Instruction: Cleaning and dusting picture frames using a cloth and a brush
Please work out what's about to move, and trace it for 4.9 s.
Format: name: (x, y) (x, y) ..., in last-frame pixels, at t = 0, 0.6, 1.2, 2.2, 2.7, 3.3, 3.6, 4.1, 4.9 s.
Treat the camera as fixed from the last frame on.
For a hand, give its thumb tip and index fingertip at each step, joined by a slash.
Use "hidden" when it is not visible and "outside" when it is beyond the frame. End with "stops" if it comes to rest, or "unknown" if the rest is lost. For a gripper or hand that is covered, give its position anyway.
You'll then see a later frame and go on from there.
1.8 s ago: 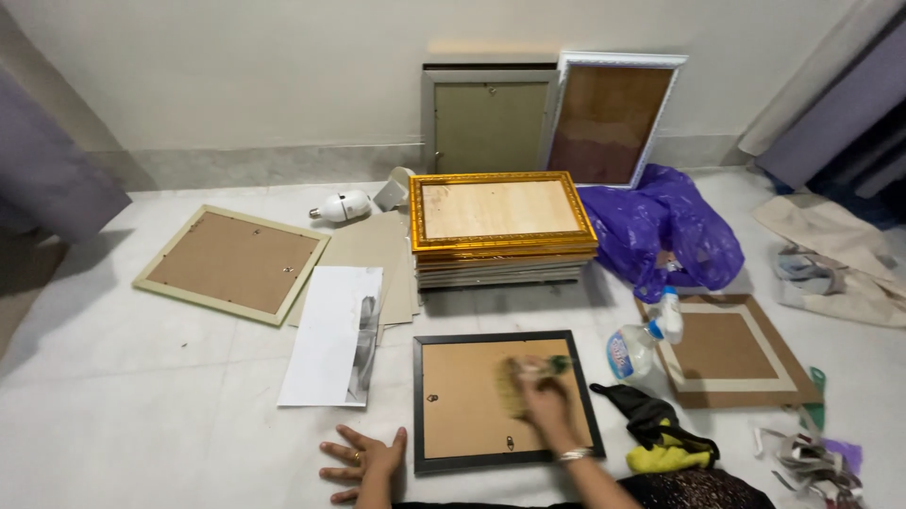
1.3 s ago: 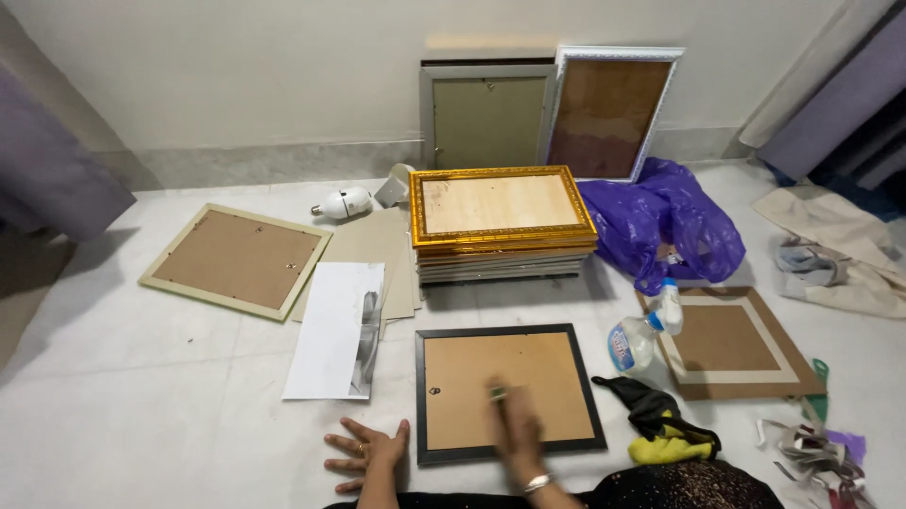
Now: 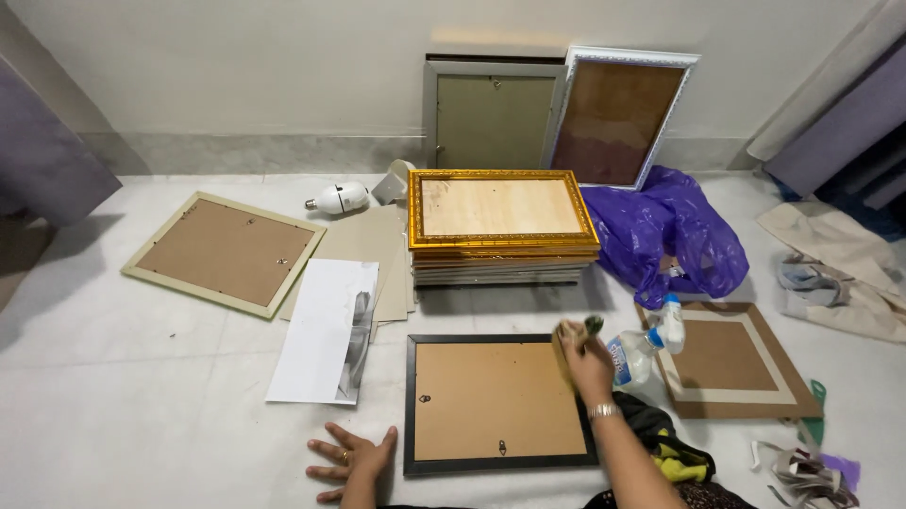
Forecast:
wide wooden paintbrush: (573, 344) (503, 340) (439, 382) (521, 372) (484, 341) (487, 350) (383, 352) (578, 373) (437, 436)
left hand: (392, 425)/(325, 430) (390, 429)/(323, 433) (387, 418)/(325, 430) (387, 420)/(322, 430) (390, 426)/(323, 430) (389, 429)/(322, 432) (391, 431)/(324, 433) (391, 431)/(323, 435) (374, 426)/(359, 433)
right hand: (569, 343)/(572, 335) (491, 337)/(493, 336) (435, 389)/(436, 394) (512, 372)/(515, 364) (479, 337)/(483, 354) (493, 344)/(486, 322) (381, 351)/(381, 333) (570, 376)/(572, 357) (434, 453)/(437, 428)

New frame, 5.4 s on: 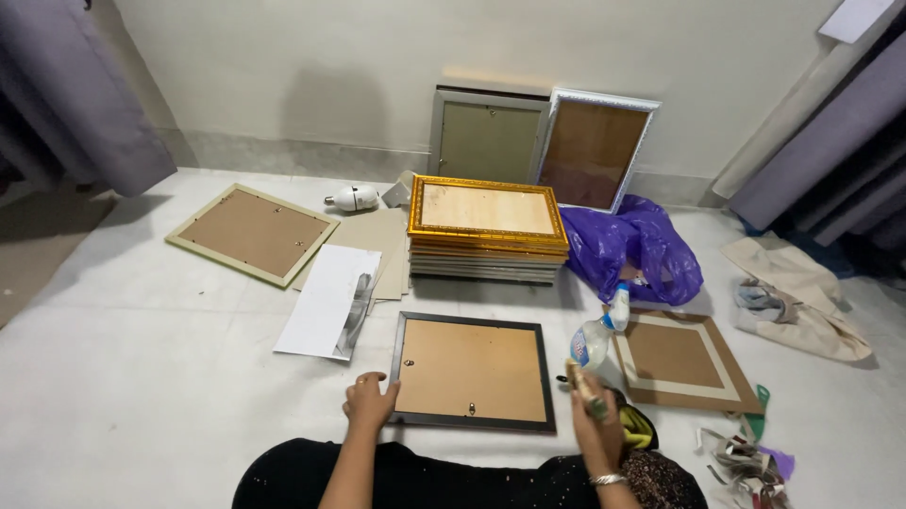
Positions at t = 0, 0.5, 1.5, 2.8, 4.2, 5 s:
wide wooden paintbrush: (585, 389) (496, 397) (342, 353) stops
black and yellow cloth: (631, 421) (631, 421) (631, 421) (607, 413) (575, 385) (600, 386)
left hand: (397, 384)/(384, 379) (482, 460)/(472, 466) (354, 389)/(346, 384) (407, 413)/(390, 401) stops
right hand: (578, 392)/(584, 378) (485, 421)/(472, 400) (534, 412)/(553, 401) (598, 436)/(602, 395) (579, 396)/(581, 368) (599, 401)/(603, 375)

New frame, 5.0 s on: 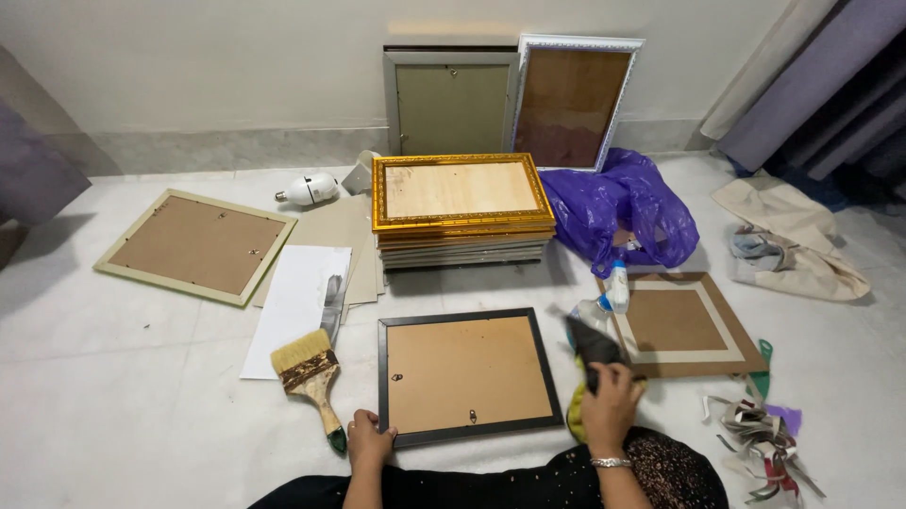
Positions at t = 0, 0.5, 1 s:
black and yellow cloth: (592, 370) (556, 374) (536, 327)
right hand: (593, 393)/(595, 365) (564, 392)/(550, 370) (537, 321)/(528, 313)

